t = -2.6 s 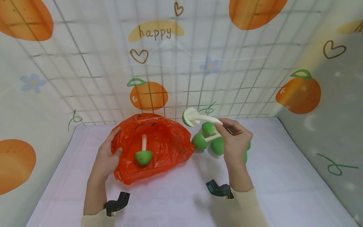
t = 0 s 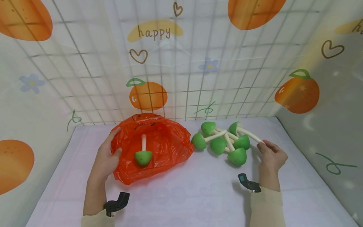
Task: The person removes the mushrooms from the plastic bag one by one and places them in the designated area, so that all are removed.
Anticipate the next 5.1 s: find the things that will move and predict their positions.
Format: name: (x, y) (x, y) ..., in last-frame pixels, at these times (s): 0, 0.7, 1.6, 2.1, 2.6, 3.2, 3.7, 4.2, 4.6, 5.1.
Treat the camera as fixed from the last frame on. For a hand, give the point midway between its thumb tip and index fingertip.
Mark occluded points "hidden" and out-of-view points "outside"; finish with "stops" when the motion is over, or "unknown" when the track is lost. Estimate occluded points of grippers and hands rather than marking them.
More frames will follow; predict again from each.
right hand: (268, 139) (269, 145) (271, 142) (266, 132) (245, 124) (205, 130) (180, 139) (161, 148) (158, 151) (158, 154)

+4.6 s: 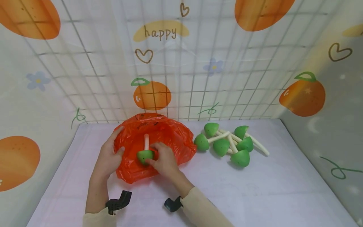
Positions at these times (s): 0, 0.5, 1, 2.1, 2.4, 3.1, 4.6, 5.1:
green-capped toy mushroom: (146, 153) (146, 153) (146, 152) (150, 152) (153, 151) (164, 149) (217, 150) (227, 156)
right hand: (161, 151) (160, 154) (160, 156) (164, 156) (168, 156) (181, 154) (229, 157) (237, 164)

